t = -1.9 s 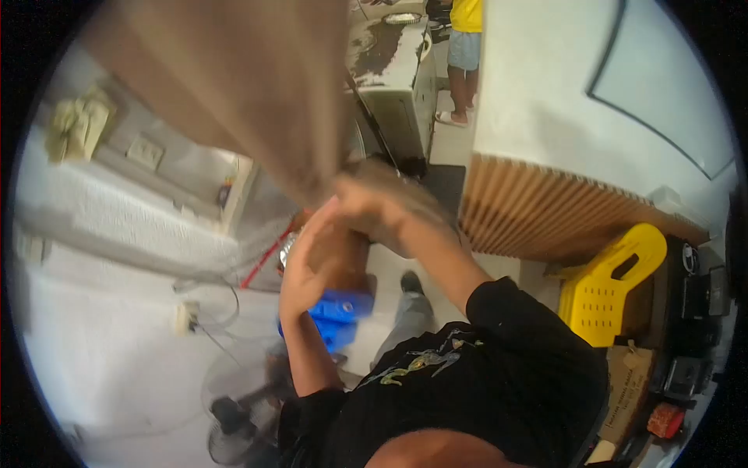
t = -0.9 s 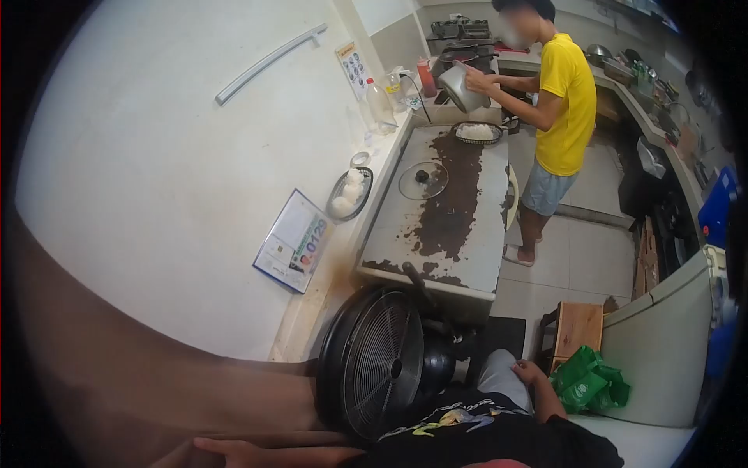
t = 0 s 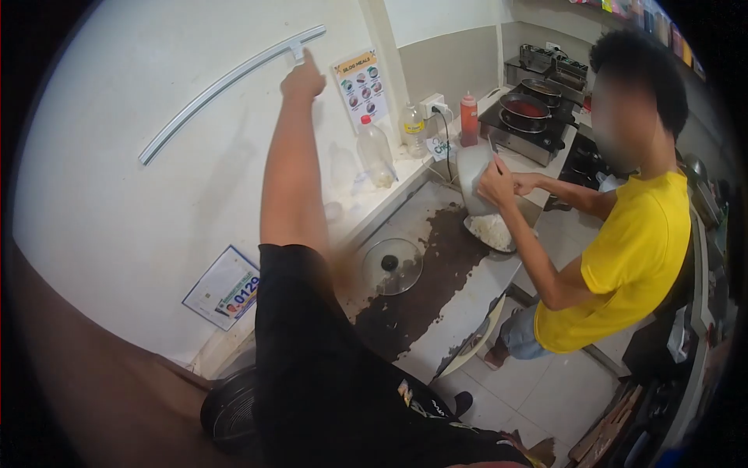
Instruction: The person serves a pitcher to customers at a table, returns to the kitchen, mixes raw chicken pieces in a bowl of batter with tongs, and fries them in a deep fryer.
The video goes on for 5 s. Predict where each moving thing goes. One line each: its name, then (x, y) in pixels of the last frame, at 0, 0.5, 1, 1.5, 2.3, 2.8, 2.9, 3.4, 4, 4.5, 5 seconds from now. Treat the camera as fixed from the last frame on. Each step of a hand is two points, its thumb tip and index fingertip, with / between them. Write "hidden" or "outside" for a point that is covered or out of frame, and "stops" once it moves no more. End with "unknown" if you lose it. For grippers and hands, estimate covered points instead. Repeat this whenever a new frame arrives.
brown curtain: (111, 392) (111, 392) (111, 392) (111, 392) (111, 392) (111, 392) (111, 392) (111, 392) (111, 392) (111, 392) outside
steel pitcher with pale pink lid: hidden hidden hidden hidden hidden hidden hidden (662, 448) outside (436, 454) outside
left hand: (320, 77)/(304, 51) (313, 69)/(296, 50) (297, 70)/(289, 59) (499, 196)/(497, 181) (666, 399)/(670, 387) (691, 377)/(695, 376) unknown
right hand: (499, 434)/(499, 434) (523, 405)/(523, 408) (529, 394)/(533, 394) (538, 413)/(539, 416) unknown

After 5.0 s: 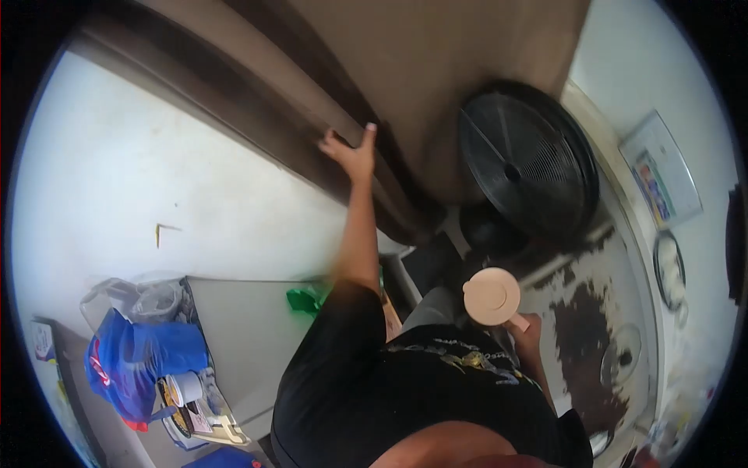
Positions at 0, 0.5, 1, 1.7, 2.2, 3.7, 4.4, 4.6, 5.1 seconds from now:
brown curtain: (374, 82) (562, 21) outside hidden hidden hidden (352, 53) stops
steel pitcher with pale pink lid: (491, 298) (380, 91) (326, 21) (294, 12) (269, 22) (271, 35) stops
left hand: (376, 126)/(334, 126) (538, 94)/(546, 98) (383, 15)/(394, 17) (283, 37)/(286, 38) (257, 67)/(261, 70) (264, 39)/(272, 38) (267, 39)/(275, 39) (266, 41)/(273, 39) (269, 41)/(278, 43)
right hand: (505, 320)/(504, 327) (406, 105)/(405, 110) (341, 9)/(341, 14) (306, 5)/(306, 8) (275, 20)/(278, 22) (275, 34)/(275, 36) (274, 34)/(274, 36) (270, 32)/(272, 33) (308, 68)/(312, 71)

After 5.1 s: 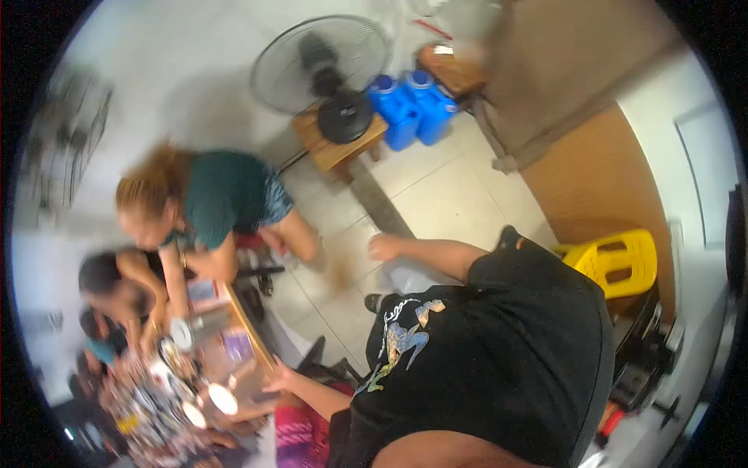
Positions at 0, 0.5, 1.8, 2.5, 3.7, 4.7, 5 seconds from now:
brown curtain: (567, 64) (567, 64) outside hidden hidden (644, 21) (644, 21)
wire fryer basket with chicken: hidden hidden hidden hidden (667, 48) (635, 38) (635, 39)
black-handled kitchen knife: hidden hidden hidden hidden (672, 58) (658, 53) (659, 47)
left hand: (259, 389)/(257, 370) (415, 169)/(402, 184) outside (633, 30)/(632, 23) (664, 46)/(662, 41) (630, 40)/(627, 37) (631, 41)/(628, 38)
right hand: (371, 258)/(372, 254) (598, 128)/(602, 138) (588, 112)/(586, 116) (615, 104)/(613, 109) (650, 91)/(648, 92) (648, 75)/(646, 75) (648, 74)/(647, 74)

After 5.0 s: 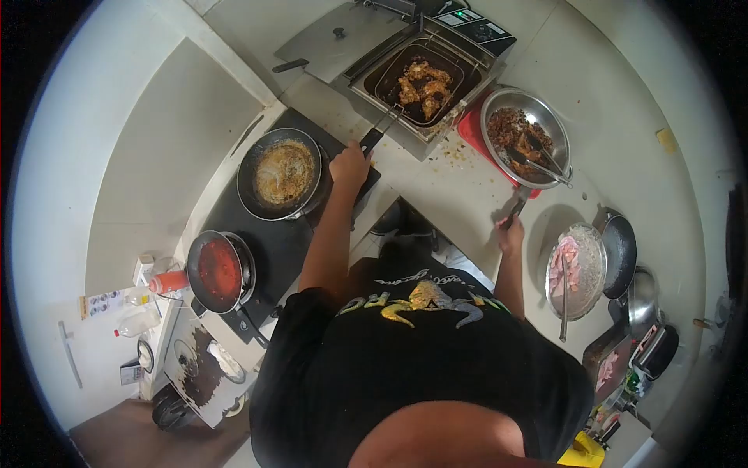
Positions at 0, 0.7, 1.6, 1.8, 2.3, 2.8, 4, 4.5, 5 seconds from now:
black-handled kitchen knife: (515, 204) (383, 123) (405, 107) (417, 111) (405, 107) (380, 81) (402, 65) (391, 49) (392, 41)
left hand: (372, 153)/(353, 151) (375, 155)/(359, 154) (380, 157)/(364, 155) (381, 159)/(364, 158) stops
right hand: (515, 213)/(510, 215) (462, 136)/(462, 128) (448, 114)/(451, 112) (457, 118)/(459, 116) (472, 111)/(477, 110) (434, 89)/(437, 86) (443, 64)/(452, 59) (450, 59)/(449, 57) (438, 49)/(436, 49)

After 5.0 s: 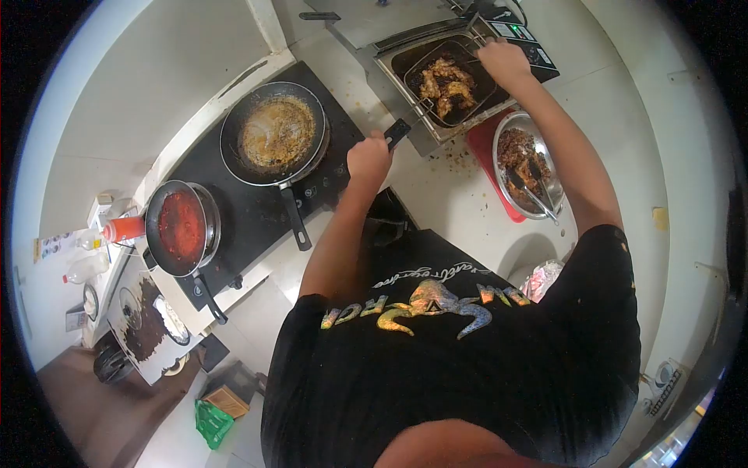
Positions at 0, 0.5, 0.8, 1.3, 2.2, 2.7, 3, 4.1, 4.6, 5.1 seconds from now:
wire fryer basket with chicken: (448, 84) (449, 86) (450, 86) (451, 84) (449, 85) (453, 90) (459, 91) (499, 136) stops
black-handled kitchen knife: (475, 41) (476, 44) (463, 46) (485, 60) (478, 73) (535, 112) (525, 210) (540, 240) (540, 240) hidden
steel bowl of raw chicken and batter: (541, 278) (541, 278) (541, 278) (541, 278) (541, 278) (541, 278) (541, 278) (541, 278) (554, 324) (544, 312)
long steel tongs: hidden hidden hidden hidden hidden hidden (532, 320) (532, 320) (562, 309) (536, 309)
left hand: (394, 147)/(376, 144) (387, 149)/(376, 145) (389, 148)/(376, 143) (401, 148)/(380, 146) (395, 146)/(375, 143) (399, 141)/(379, 135) (406, 120)/(386, 95) (515, 279)/(506, 266) (520, 300)/(526, 282) (497, 292)/(508, 271)
right hand: (492, 59)/(488, 57) (487, 40)/(479, 35) (473, 37)/(467, 32) (504, 62)/(500, 57) (489, 73)/(488, 64) (545, 125)/(547, 131) (504, 248)/(493, 251) (516, 341)/(531, 328) (577, 320)/(574, 318) (564, 317)/(552, 318)

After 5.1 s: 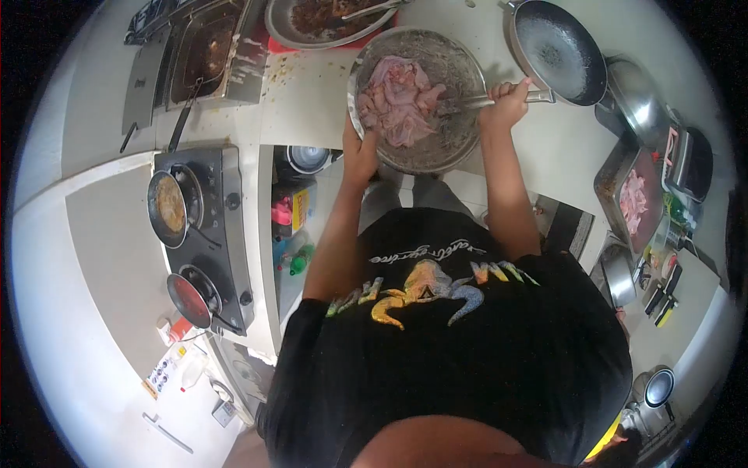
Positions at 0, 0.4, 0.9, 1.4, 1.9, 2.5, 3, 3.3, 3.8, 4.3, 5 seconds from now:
steel bowl of raw chicken and batter: (417, 101) (380, 107) (357, 108) (366, 104) (386, 108) (386, 118) (374, 121) (369, 122) (359, 122) (334, 125) (325, 126)
long steel tongs: (491, 101) (456, 50) (410, 81) (437, 73) (435, 53) (431, 68) (441, 63) (410, 72) (424, 84) (407, 60) (396, 101)
left hand: (374, 133)/(364, 103) (340, 135)/(333, 106) (322, 132)/(317, 104) (328, 127)/(323, 101) (336, 139)/(326, 115) (335, 145)/(325, 121) (331, 155)/(315, 132) (332, 156)/(316, 131) (324, 151)/(313, 128) (301, 156)/(291, 132) (298, 162)/(286, 140)
right hand: (531, 78)/(515, 94) (489, 22)/(476, 46) (451, 50)/(436, 73) (450, 43)/(444, 67) (444, 23)/(448, 47) (444, 31)/(448, 55) (447, 29)/(451, 52) (429, 42)/(426, 62) (432, 51)/(430, 72) (410, 25)/(417, 53) (405, 61)/(407, 81)

